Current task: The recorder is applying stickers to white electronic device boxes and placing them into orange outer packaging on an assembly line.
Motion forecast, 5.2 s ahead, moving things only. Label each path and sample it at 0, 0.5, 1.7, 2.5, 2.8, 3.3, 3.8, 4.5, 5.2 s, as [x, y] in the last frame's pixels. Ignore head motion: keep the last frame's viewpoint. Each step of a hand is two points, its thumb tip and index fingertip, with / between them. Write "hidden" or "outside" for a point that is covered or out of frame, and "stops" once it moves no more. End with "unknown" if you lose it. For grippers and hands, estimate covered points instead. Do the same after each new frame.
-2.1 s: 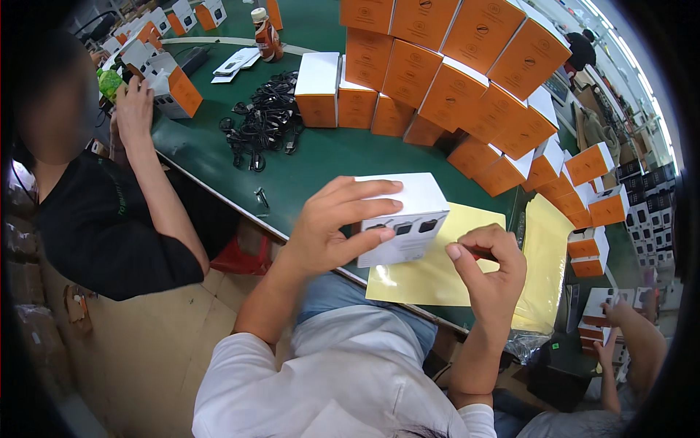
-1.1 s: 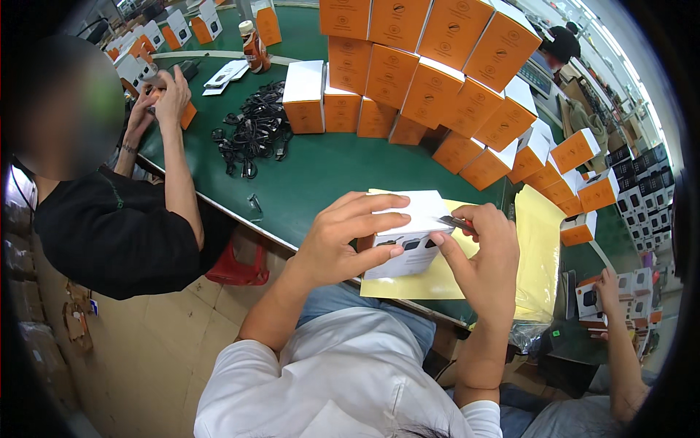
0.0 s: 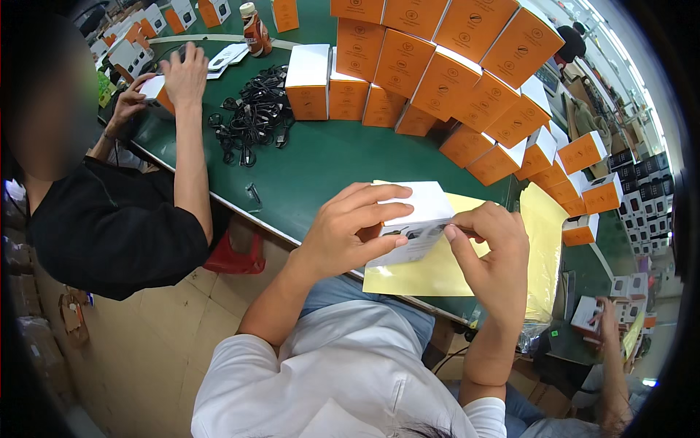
white and orange product box: [409, 222] [407, 225] [408, 230] [408, 227] [407, 227] [326, 165] [319, 164] stops
red utility knife: [472, 232] [465, 227] [461, 238] [457, 227] [447, 231] [474, 259] [440, 277] [437, 285] [465, 283]
left hand: [398, 242]/[406, 212] [397, 244]/[405, 213] [398, 261]/[403, 238] [405, 237]/[402, 217] [410, 244]/[411, 215] [340, 194]/[339, 162] [399, 289]/[426, 251] [400, 296]/[428, 251] [375, 227]/[384, 174]
right hand: [452, 231]/[458, 230] [443, 225]/[454, 223] [409, 262]/[455, 221] [423, 244]/[456, 216] [418, 241]/[446, 218] [469, 265]/[469, 250] [440, 278]/[434, 269] [422, 284]/[426, 277] [445, 282]/[451, 274]

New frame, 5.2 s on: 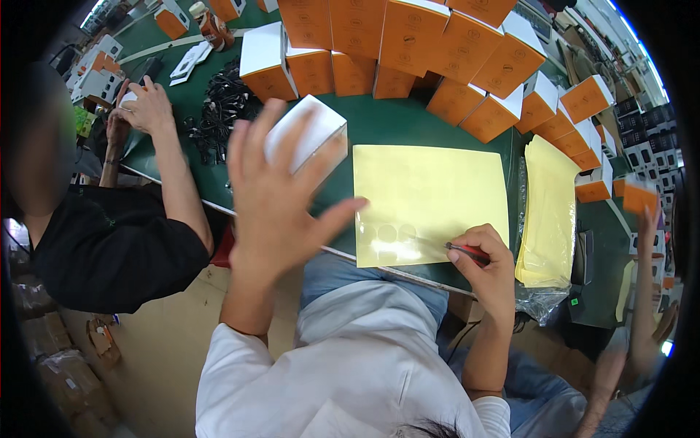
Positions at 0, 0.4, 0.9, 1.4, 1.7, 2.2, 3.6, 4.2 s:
white and orange product box: [307, 138] [309, 170] [380, 205] [386, 213] [388, 214] [491, 241] [599, 270] [620, 294]
red utility knife: [471, 253] [476, 237] [460, 220] [461, 205] [441, 229] [480, 243] [472, 221] [472, 221]
left hand: [356, 207]/[352, 149] [285, 177]/[270, 131] [334, 194]/[353, 171] [341, 201]/[360, 178] [343, 197]/[358, 173] [451, 262]/[487, 223] [461, 221]/[471, 199] [409, 198]/[412, 175]
right hand: [447, 256]/[453, 246] [453, 242]/[462, 234] [431, 229]/[441, 216] [417, 230]/[464, 212] [420, 239]/[439, 216] [458, 274]/[511, 190] [597, 291]/[601, 300] [501, 68]/[512, 11]

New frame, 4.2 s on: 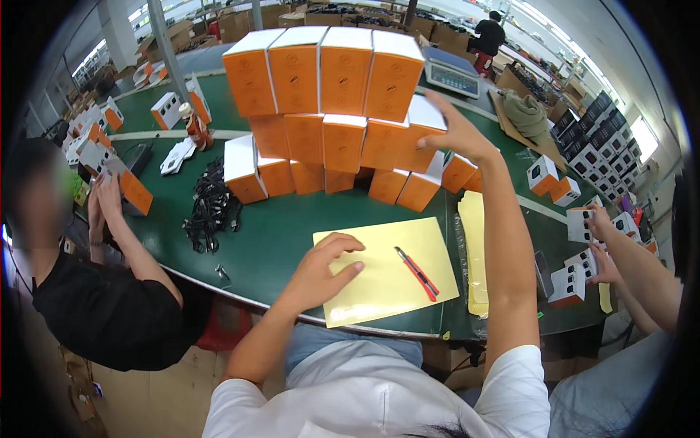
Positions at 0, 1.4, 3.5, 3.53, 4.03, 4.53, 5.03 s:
white and orange product box: [422, 134] [302, 224] [324, 235] [326, 236] [344, 249] [346, 252] [352, 258]
red utility knife: [418, 274] [399, 292] [414, 251] [413, 249] [386, 233] [403, 233] [377, 268]
left hand: [360, 266]/[361, 248] [360, 316]/[374, 280] [307, 255]/[307, 228] [309, 256]/[310, 231] [329, 264]/[330, 243] [330, 268]/[332, 245] [337, 275]/[337, 252]
right hand: [419, 147]/[427, 91] [404, 292]/[396, 284] [391, 261]/[403, 254] [388, 257]/[401, 250] [358, 242]/[372, 233] [363, 237]/[372, 230] [355, 262]/[351, 251]

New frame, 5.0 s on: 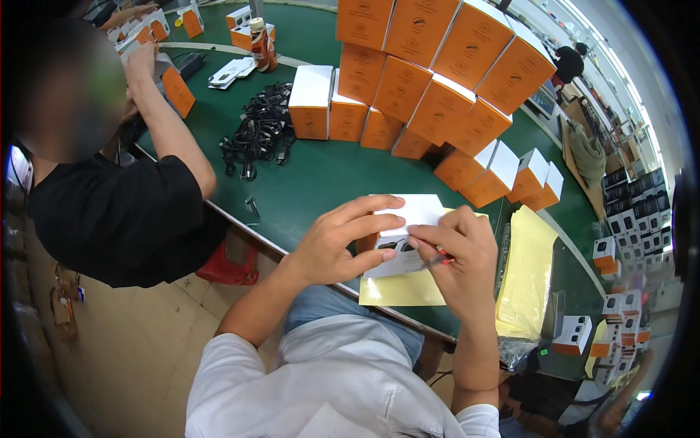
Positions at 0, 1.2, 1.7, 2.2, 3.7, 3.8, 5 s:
white and orange product box: [401, 233] [355, 189] [355, 189] [355, 189] [370, 240] [368, 239] [565, 261]
red utility knife: [441, 258] [418, 291] [417, 297] [440, 300] [440, 255] [445, 255] [440, 242]
left hand: [389, 249]/[400, 225] [378, 308]/[404, 276] [379, 310]/[403, 277] [380, 311]/[404, 277] [343, 215]/[354, 197] [343, 215]/[354, 199] [580, 236]/[583, 222]
right hand: [417, 243]/[419, 231] [418, 297]/[411, 289] [399, 301]/[405, 293] [419, 302]/[429, 298] [405, 259]/[435, 259] [410, 258]/[441, 257] [452, 247]/[432, 235]

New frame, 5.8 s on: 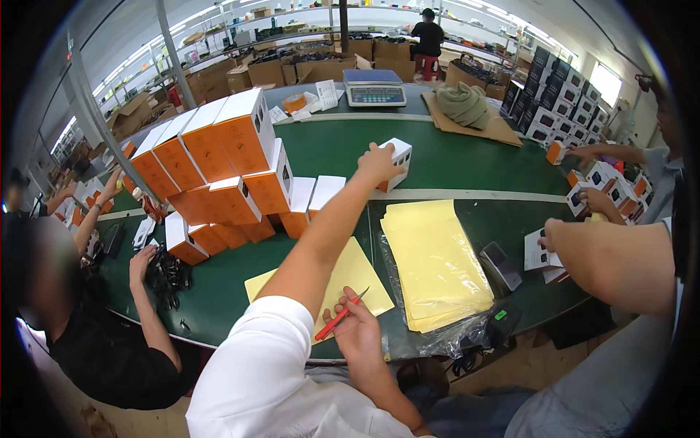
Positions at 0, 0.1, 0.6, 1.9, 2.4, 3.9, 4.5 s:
white and orange product box: [394, 164] [394, 163] [243, 258] [216, 282] [216, 282] [294, 308] [301, 315]
red utility knife: [339, 318] [341, 319] [373, 297] [330, 321] [329, 324] [303, 294] [320, 273]
yellow sticker sheet: [323, 287] [323, 287] [323, 287] [321, 302] [326, 297] stops
left hand: [397, 170]/[389, 154] [397, 168]/[392, 151] [236, 284]/[225, 261] [311, 352]/[311, 311] [310, 353]/[311, 312] [277, 328]/[268, 301] [283, 333]/[273, 305]
right hand: [348, 302]/[345, 287] [351, 303]/[349, 288] [368, 289]/[371, 277] [329, 326]/[323, 321] [319, 334]/[324, 325] [284, 306]/[298, 296] [302, 293]/[316, 282]

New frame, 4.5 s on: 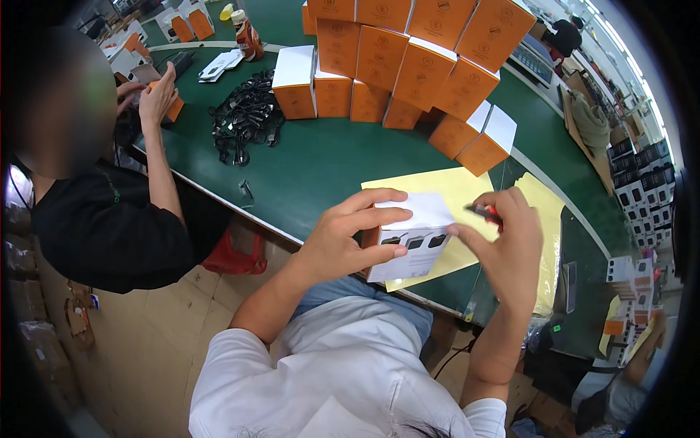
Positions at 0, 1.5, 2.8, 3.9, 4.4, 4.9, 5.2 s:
white and orange product box: [408, 235] [375, 177] [370, 166] [385, 217] [480, 207] [592, 241] [592, 251]
red utility knife: [489, 214] [421, 265] [467, 273] [452, 245] [434, 272] [443, 237] [441, 272]
left hand: [398, 254]/[408, 217] [389, 281]/[405, 244] [366, 188]/[390, 159] [344, 193]/[362, 182] [464, 185]/[464, 143] [591, 257]/[594, 244] [547, 184]/[533, 142]
right hand: [454, 222]/[477, 219] [427, 269]/[419, 260] [444, 268]/[458, 268] [417, 242]/[449, 243] [459, 232]/[452, 231] [421, 251]/[412, 228] [461, 250]/[459, 241]

